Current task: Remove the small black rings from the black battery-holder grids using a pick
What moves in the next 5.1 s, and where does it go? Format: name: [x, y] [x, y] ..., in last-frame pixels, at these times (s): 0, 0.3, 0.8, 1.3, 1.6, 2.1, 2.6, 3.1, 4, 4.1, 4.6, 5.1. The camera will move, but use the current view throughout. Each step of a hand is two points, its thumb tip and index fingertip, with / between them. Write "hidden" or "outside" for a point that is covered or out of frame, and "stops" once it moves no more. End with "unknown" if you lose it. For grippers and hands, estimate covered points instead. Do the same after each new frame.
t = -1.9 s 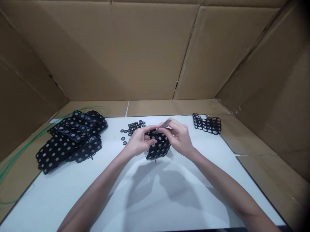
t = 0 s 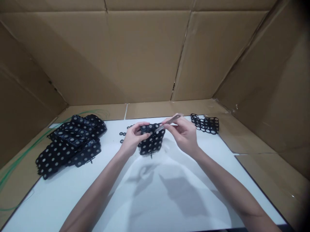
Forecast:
flat metal pick: [169, 123] [167, 124] [169, 123] [163, 126] [161, 125] [163, 124] [161, 127] [178, 119] [167, 123] [165, 124] [165, 125] [163, 126]
left hand: [150, 134]/[149, 125] [153, 135]/[150, 124] [155, 136]/[152, 125] [154, 139]/[155, 126] [154, 139]/[155, 126] [155, 138]/[156, 130] [155, 140]/[157, 131] [153, 138]/[155, 129] [152, 136]/[153, 126] [152, 137]/[153, 126] [156, 139]/[156, 127] [155, 141]/[157, 129]
right hand: [166, 124]/[162, 125] [165, 125]/[161, 126] [165, 125]/[161, 126] [160, 129]/[155, 131] [158, 127]/[154, 129] [160, 127]/[157, 128] [159, 129]/[155, 131] [171, 122]/[168, 121] [164, 124]/[161, 125] [163, 126]/[160, 126] [162, 127]/[158, 128] [160, 128]/[157, 130]

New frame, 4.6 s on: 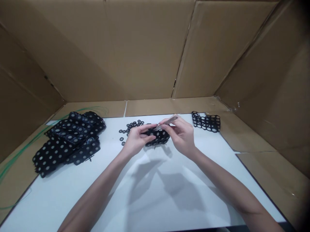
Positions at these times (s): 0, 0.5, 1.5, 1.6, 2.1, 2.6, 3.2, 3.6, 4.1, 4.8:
left hand: [157, 137]/[157, 125] [156, 139]/[158, 127] [156, 139]/[157, 131] [156, 139]/[157, 131] [154, 138]/[153, 118] [156, 136]/[154, 124] [158, 136]/[156, 122] [157, 135]/[155, 121] [157, 135]/[156, 122] [155, 138]/[157, 127]
right hand: [164, 125]/[159, 126] [162, 126]/[158, 128] [160, 128]/[156, 131] [160, 127]/[156, 132] [166, 121]/[163, 121] [167, 122]/[164, 123] [167, 122]/[163, 124] [165, 125]/[161, 127] [162, 127]/[157, 130] [165, 120]/[162, 123]

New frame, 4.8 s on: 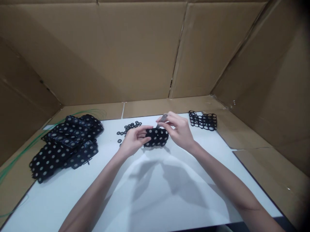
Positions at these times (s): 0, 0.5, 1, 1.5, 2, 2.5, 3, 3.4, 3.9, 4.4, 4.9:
black grid sheet with silver dots: [156, 137] [154, 136] [158, 135] [158, 136] [158, 139] [154, 136] [152, 139] [153, 144] [153, 138] stops
flat metal pick: [162, 121] [165, 120] [164, 121] [165, 121] [161, 124] [172, 116] [165, 121] [164, 122] [167, 122] [167, 122] [165, 122]
right hand: [161, 121]/[158, 123] [162, 122]/[159, 123] [162, 123]/[158, 125] [162, 123]/[159, 126] [158, 127]/[155, 130] [169, 118]/[166, 119] [163, 122]/[159, 123] [162, 123]/[159, 126] [164, 124]/[160, 125] [164, 124]/[160, 125] [162, 124]/[157, 125]

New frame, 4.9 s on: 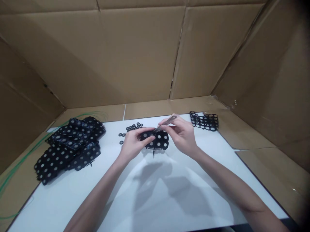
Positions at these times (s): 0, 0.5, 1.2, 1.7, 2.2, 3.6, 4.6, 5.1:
black grid sheet with silver dots: [155, 140] [155, 140] [156, 140] [156, 140] [156, 138] [157, 136] [150, 136] [150, 142]
left hand: [155, 137]/[154, 129] [156, 138]/[154, 127] [156, 137]/[155, 126] [156, 140]/[156, 126] [149, 140]/[153, 130] [156, 141]/[156, 129] [151, 136]/[148, 127] [151, 140]/[152, 136]
right hand: [163, 125]/[159, 127] [163, 125]/[160, 126] [162, 128]/[157, 130] [158, 128]/[156, 132] [165, 119]/[163, 120] [160, 128]/[156, 130] [165, 123]/[162, 124] [163, 125]/[159, 126]

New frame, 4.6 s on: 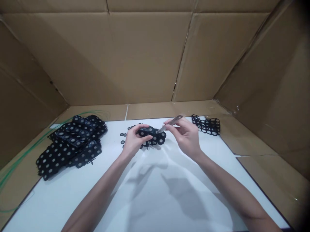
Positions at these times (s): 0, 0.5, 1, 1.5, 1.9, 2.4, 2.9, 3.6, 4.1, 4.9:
black grid sheet with silver dots: [152, 137] [151, 142] [154, 138] [156, 137] [156, 137] [156, 140] [156, 137] [158, 163] [163, 174] [167, 172]
flat metal pick: [170, 124] [168, 125] [168, 126] [169, 127] [170, 127] [164, 131] [210, 108] [175, 152] [183, 170] [183, 167]
left hand: [153, 137]/[150, 128] [153, 141]/[154, 137] [157, 140]/[154, 131] [159, 141]/[158, 131] [159, 141]/[159, 129] [157, 143]/[158, 128] [156, 141]/[156, 130] [152, 175]/[153, 194] [149, 149]/[149, 153] [155, 143]/[154, 142]
right hand: [168, 125]/[165, 126] [166, 126]/[163, 127] [166, 128]/[162, 129] [167, 128]/[163, 129] [166, 129]/[163, 131] [161, 134]/[157, 137] [196, 111]/[194, 109] [165, 160]/[167, 149] [179, 184]/[170, 172] [181, 181]/[176, 168]

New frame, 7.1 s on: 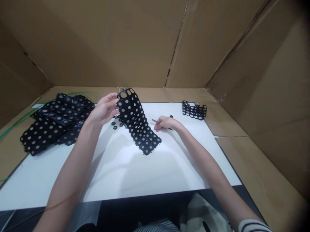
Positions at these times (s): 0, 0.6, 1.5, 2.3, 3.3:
black grid sheet with silver dots: [137, 122] [127, 116] [125, 111] [124, 112] [124, 115]
left hand: [119, 100]/[120, 96] [99, 91]/[95, 85] [87, 87]/[84, 76] [89, 86]/[88, 74] [88, 86]/[87, 72]
right hand: [155, 131]/[155, 131] [148, 130]/[149, 127] [153, 120]/[155, 121] [153, 127]/[150, 123] [149, 128]/[148, 125]

